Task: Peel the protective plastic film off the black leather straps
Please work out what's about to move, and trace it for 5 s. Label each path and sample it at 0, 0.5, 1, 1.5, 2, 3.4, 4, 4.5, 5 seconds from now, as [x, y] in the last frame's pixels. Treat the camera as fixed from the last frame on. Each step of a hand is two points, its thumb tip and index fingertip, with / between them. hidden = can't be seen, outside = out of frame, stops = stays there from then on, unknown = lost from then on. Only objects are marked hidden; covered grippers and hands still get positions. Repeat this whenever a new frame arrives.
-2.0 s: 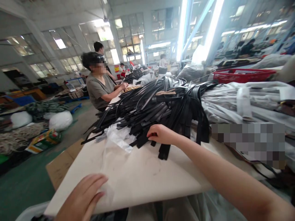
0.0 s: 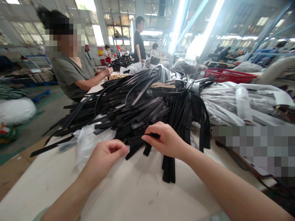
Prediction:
black leather strap: [141, 139] [140, 141] [141, 144] [145, 144] [143, 141] [137, 165] [131, 159] [133, 176] [140, 183]
clear plastic sleeve: [119, 166] [123, 165] [123, 167] [123, 168] [119, 164] [65, 216] [82, 183] [77, 207] [70, 209]
left hand: [130, 149]/[125, 156] [132, 151]/[129, 157] [133, 152]/[131, 156] [131, 157]/[132, 161] [128, 153]/[128, 155] [76, 210]/outside [130, 170]/[113, 166] [146, 190]/[128, 177] [157, 201]/[132, 176]
right hand: [143, 138]/[148, 141] [143, 139]/[147, 142] [141, 147]/[146, 149] [144, 146]/[149, 150] [146, 145]/[152, 149] [150, 161]/[155, 161] [145, 162]/[134, 151] [137, 180]/[139, 186] [147, 194]/[155, 199]

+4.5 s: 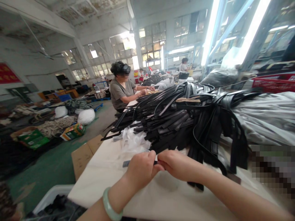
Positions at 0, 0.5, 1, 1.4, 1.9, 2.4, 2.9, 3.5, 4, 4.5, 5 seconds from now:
black leather strap: [158, 161] [163, 167] [159, 168] [148, 161] [141, 161] [124, 166] [129, 169] outside hidden hidden hidden
clear plastic sleeve: [128, 164] [125, 164] [115, 164] [104, 165] [103, 164] [97, 170] [112, 172] outside hidden hidden hidden
left hand: [166, 168]/[154, 163] [174, 179]/[157, 163] [164, 172]/[150, 159] [157, 163]/[146, 155] [148, 165]/[142, 153] [145, 168]/[136, 165] [176, 180]/[158, 164] [11, 177]/[7, 189] [86, 190]/[90, 182] [149, 173]/[150, 177] unknown
right hand: [160, 166]/[162, 171] [167, 175]/[173, 180] [171, 172]/[176, 176] [167, 161]/[170, 165] [169, 163]/[169, 162] [172, 157]/[175, 159] [161, 167]/[168, 169] [159, 161]/[160, 161] [161, 150]/[163, 151] [155, 154]/[142, 147] [134, 149]/[131, 140]

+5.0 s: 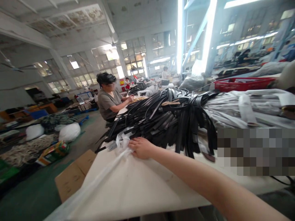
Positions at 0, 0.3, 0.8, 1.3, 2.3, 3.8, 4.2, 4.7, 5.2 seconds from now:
clear plastic sleeve: [150, 165] [152, 162] [156, 157] [157, 152] [156, 159] [153, 158] [153, 157] [153, 157] [152, 153]
right hand: [132, 154]/[128, 146] [135, 158]/[126, 145] [160, 137]/[154, 137] [157, 137]/[159, 140] [167, 121]/[166, 122] [162, 131]/[165, 137] [160, 134]/[165, 140] [161, 133]/[163, 141] [159, 133]/[159, 137]

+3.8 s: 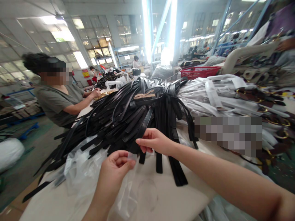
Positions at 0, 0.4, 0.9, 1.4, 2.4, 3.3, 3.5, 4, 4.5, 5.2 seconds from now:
clear plastic sleeve: [127, 190] [128, 189] [127, 189] [125, 180] [110, 186] outside outside outside outside outside
black leather strap: [144, 126] [143, 127] [143, 130] [143, 128] [145, 137] [137, 152] [136, 163] [129, 165] [122, 175] [99, 214]
left hand: [136, 160]/[129, 154] [135, 156]/[131, 155] [137, 160]/[131, 157] [137, 162]/[132, 158] [135, 169]/[127, 175] [115, 176]/[117, 179] [121, 171]/[123, 175] [123, 170]/[119, 170] [123, 170]/[119, 180] [123, 169]/[125, 179]
right hand: [136, 143]/[142, 148] [134, 148]/[143, 153] [135, 146]/[140, 154] [132, 145]/[133, 149] [132, 151]/[134, 152] [139, 147]/[134, 154] [139, 153]/[131, 158] [138, 145]/[134, 153] [139, 144]/[136, 150] [136, 156]/[140, 166]

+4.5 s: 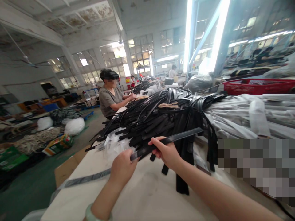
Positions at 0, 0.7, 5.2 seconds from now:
clear plastic sleeve: [88, 179] [78, 182] hidden
black leather strap: [136, 156] [119, 168] hidden
right hand: [151, 139]/[149, 143] [147, 145]/[148, 154] [145, 161]/[152, 161]

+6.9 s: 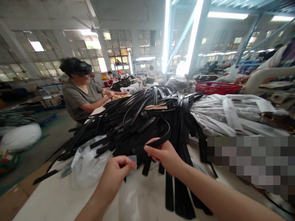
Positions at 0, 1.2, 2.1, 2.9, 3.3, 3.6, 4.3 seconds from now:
clear plastic sleeve: [129, 187] [132, 194] [132, 189] [131, 190] [131, 201] [132, 203] [133, 199]
black leather strap: [166, 132] [159, 134] [147, 144] [144, 152] [147, 152] [148, 156] [144, 158]
left hand: [137, 164]/[133, 172] [142, 172]/[135, 178] [145, 164]/[146, 177] [143, 164]/[142, 173] [147, 169]/[145, 180] [146, 166]/[147, 177] [146, 165]/[147, 177]
right hand: [144, 148]/[147, 149] [142, 158]/[148, 160] [137, 158]/[141, 167] [140, 155]/[145, 160] [141, 157]/[151, 165] [144, 150]/[153, 162] [141, 152]/[145, 160]

